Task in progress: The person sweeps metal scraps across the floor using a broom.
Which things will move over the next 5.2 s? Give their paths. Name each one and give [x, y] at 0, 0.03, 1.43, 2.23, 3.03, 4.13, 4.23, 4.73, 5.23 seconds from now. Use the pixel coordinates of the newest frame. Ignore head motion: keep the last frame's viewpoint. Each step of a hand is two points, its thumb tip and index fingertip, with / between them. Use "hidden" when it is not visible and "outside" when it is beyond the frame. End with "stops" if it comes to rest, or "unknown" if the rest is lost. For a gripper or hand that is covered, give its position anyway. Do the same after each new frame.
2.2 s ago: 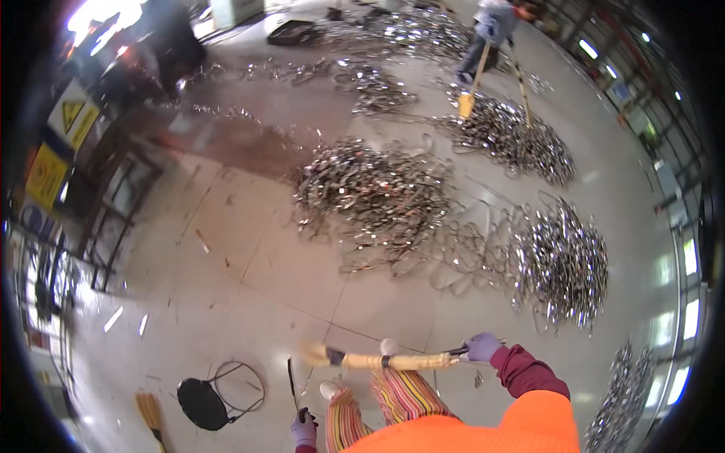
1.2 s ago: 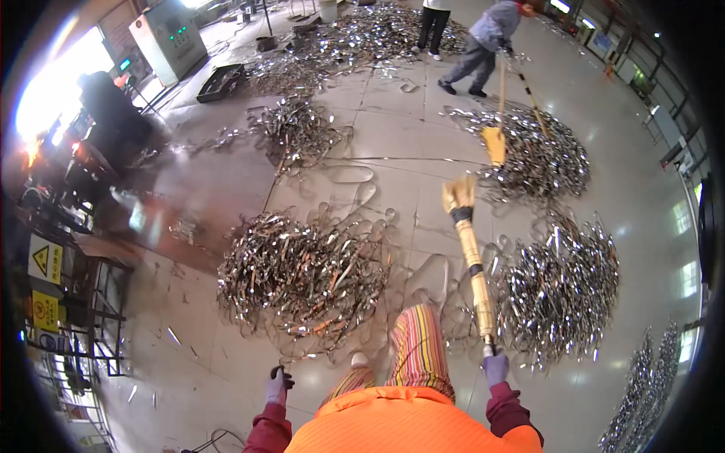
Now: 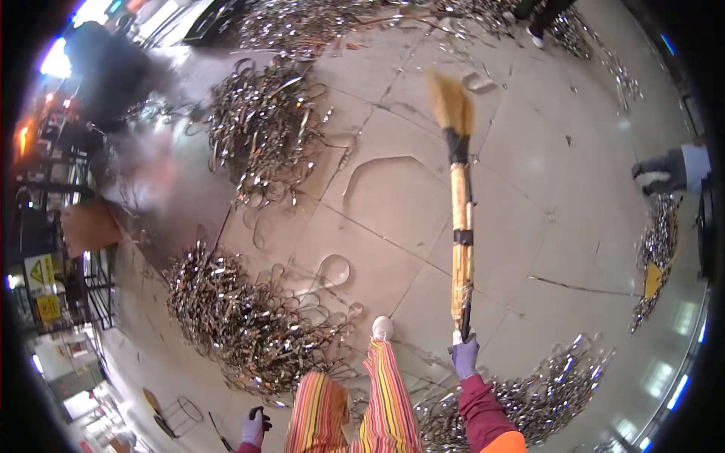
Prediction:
straw broom with black tape: [461, 210] [465, 200] [231, 169] [101, 219] [205, 326] [132, 149] [129, 142] [119, 146] [150, 117]
pile of tangled metal scraps: [249, 323] [249, 323] [249, 323] [249, 323] [229, 360] [101, 304] stops
pile of tangled metal scraps: [266, 127] [266, 127] [266, 127] [266, 127] [266, 127] [266, 127] [266, 127] [224, 120] [233, 112]
left hand: [259, 413]/[262, 410] [259, 413]/[262, 410] [210, 319]/[216, 317] [205, 327]/[208, 325] [310, 315]/[314, 311] [220, 327]/[225, 325] [201, 320]/[206, 318] [161, 318]/[167, 319] [144, 307]/[150, 309]
right hand: [455, 334]/[457, 334] [454, 331]/[457, 330] [271, 163]/[275, 166] [111, 186]/[116, 191] [215, 287]/[214, 282] [153, 146]/[155, 140] [146, 148]/[148, 145] [128, 153]/[129, 152] [154, 133]/[154, 135]

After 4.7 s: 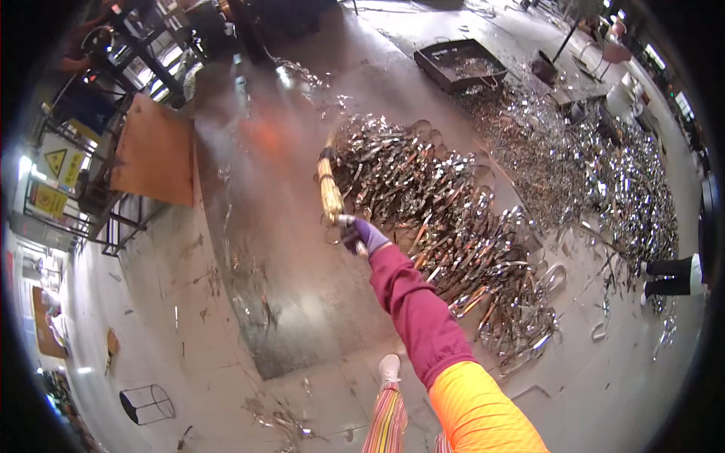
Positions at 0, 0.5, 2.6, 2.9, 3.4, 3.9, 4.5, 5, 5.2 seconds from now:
straw broom with black tape: [328, 183] [441, 225] [516, 392] [550, 434] [571, 436] [525, 421] [512, 402] outside [550, 439]
pile of tangled metal scraps: [431, 215] [524, 235] [563, 418] [569, 418] outside outside outside outside hidden
right hand: [344, 219]/[351, 224] [440, 269]/[440, 276] [521, 432]/[522, 436] outside [577, 428]/[579, 431] outside [517, 441]/[514, 444] outside [553, 437]/[556, 438]

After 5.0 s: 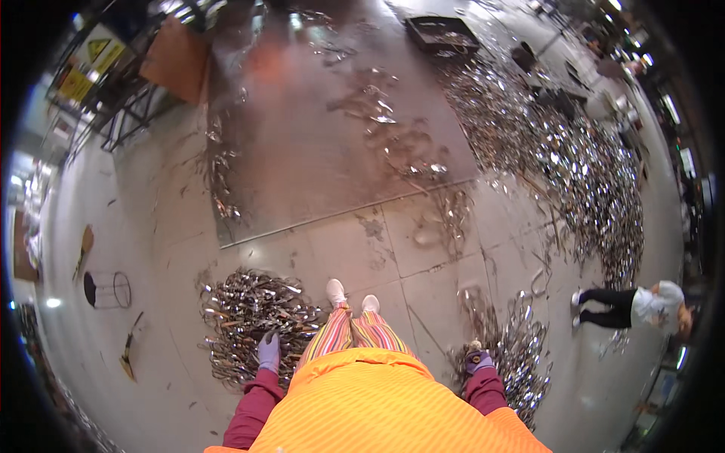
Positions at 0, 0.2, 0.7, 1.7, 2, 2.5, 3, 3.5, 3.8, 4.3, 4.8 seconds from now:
straw broom with black tape: [475, 349] [469, 311] [343, 180] [291, 431] [306, 414] [375, 272] [425, 176] [486, 271] [495, 336] [429, 224] [425, 204]
pile of tangled metal scraps: [256, 323] [256, 323] [256, 323] [286, 432] outside [266, 375] stops
pile of tangled metal scraps: [510, 362] outside outside outside outside outside outside outside [525, 379] [522, 352] [522, 352]
left hand: [275, 334]/[279, 333] [271, 358]/[274, 357] [329, 389]/[331, 386] [424, 435]/[424, 432] [399, 439]/[399, 436] [309, 405]/[315, 404] [325, 398]/[328, 398] [298, 352]/[298, 349] [292, 361]/[295, 359] [290, 380]/[293, 378] [306, 382]/[309, 383]
right hand: [474, 350]/[474, 349] [472, 310]/[476, 311] [388, 233]/[392, 237] [322, 423]/[327, 423] [350, 391]/[351, 388] [427, 317]/[434, 327] [425, 198]/[429, 203] [486, 304]/[486, 304] [489, 349]/[490, 350] [440, 271]/[443, 275] [447, 242]/[444, 245]

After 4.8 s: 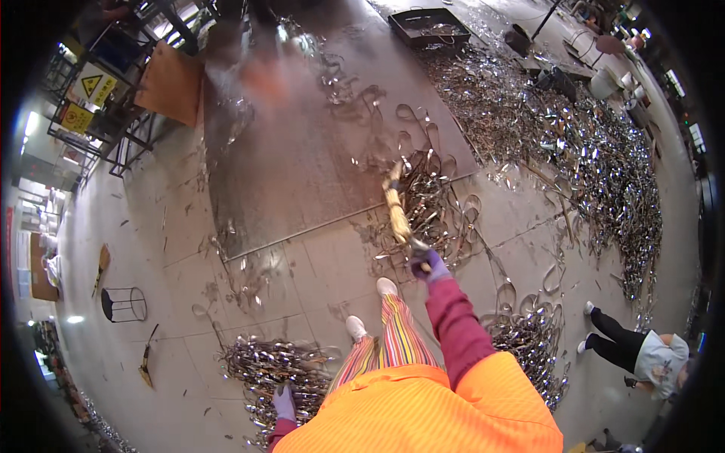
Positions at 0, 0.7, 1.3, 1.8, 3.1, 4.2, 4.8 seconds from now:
straw broom with black tape: [395, 207] [472, 320] [321, 177] [360, 176] [238, 205] [310, 149] [422, 231]
pile of tangled metal scraps: [527, 353] [499, 331] hidden hidden outside hidden [479, 270]
left hand: [286, 385]/[290, 386] [286, 376]/[291, 376] [302, 389]/[306, 388] [292, 387]/[296, 386] [397, 416]/[401, 413] [326, 411]/[330, 410] [300, 386]/[303, 385]
right hand: [422, 246]/[419, 249] [475, 309]/[478, 307] [358, 205]/[361, 210] [395, 200]/[392, 197] [268, 226]/[274, 229] [343, 176]/[333, 182] [449, 279]/[449, 274]

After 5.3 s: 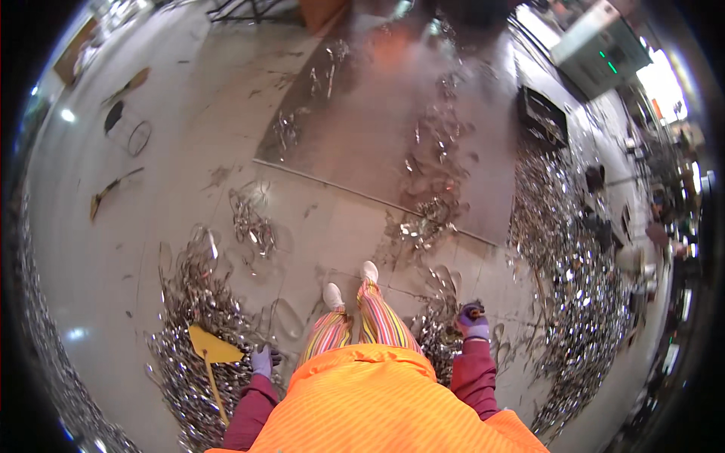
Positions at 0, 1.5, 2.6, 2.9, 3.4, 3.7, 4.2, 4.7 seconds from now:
straw broom with black tape: [473, 311] [112, 402] [234, 399] [235, 384] [229, 257] [218, 295] [209, 429] [225, 426]
pile of tangled metal scraps: [206, 351] [206, 351] [206, 351] [206, 351] [206, 351] [193, 318] [191, 402] outside
left hand: [268, 344]/[270, 344] [357, 435]/[360, 431] [373, 448]/[375, 445] outside/[346, 451] [306, 443]/[308, 441] outside outside outside
right hand: [478, 307]/[481, 306] [168, 404]/[168, 397] [255, 383]/[262, 372] [265, 377]/[272, 361] [285, 298]/[287, 304] [263, 328]/[266, 330] [241, 446]/[243, 447] [271, 429]/[269, 422]

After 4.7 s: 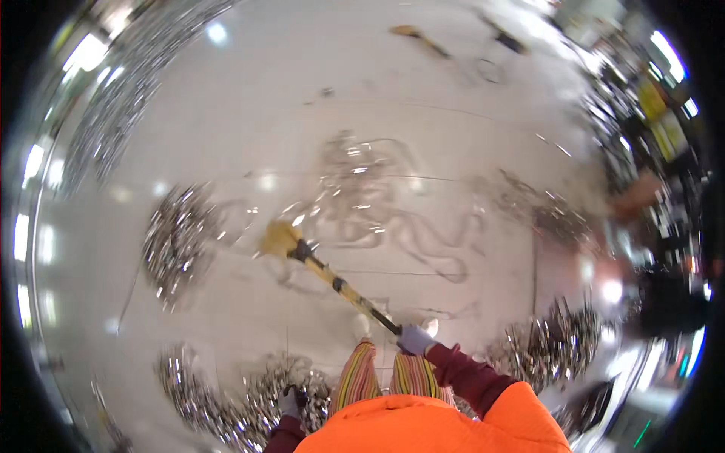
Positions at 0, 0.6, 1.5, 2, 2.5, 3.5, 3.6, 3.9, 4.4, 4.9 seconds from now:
straw broom with black tape: [334, 281] [572, 345] [607, 356] [555, 409] [635, 350] [610, 355] [608, 359] [581, 390] [556, 412] [539, 436]
pile of tangled metal scraps: [249, 402] [249, 402] [249, 402] [562, 431] [610, 407] [610, 407] [610, 407] [589, 432] outside outside
left hand: [292, 387]/[294, 386] [446, 299]/[441, 297] [586, 242]/[580, 241] [596, 266]/[592, 267] [596, 259]/[592, 259] [597, 265]/[592, 264] [597, 263]/[592, 262] [596, 254]/[591, 251] [600, 274]/[596, 273] [594, 308]/[591, 307]
right hand: [399, 344]/[403, 338] [537, 387]/[531, 388] [596, 365]/[595, 362] [552, 411]/[552, 410] [625, 357]/[626, 353] [600, 363]/[601, 361] [598, 366]/[599, 364] [573, 388]/[574, 385] [553, 400]/[554, 395] [556, 402]/[552, 394]

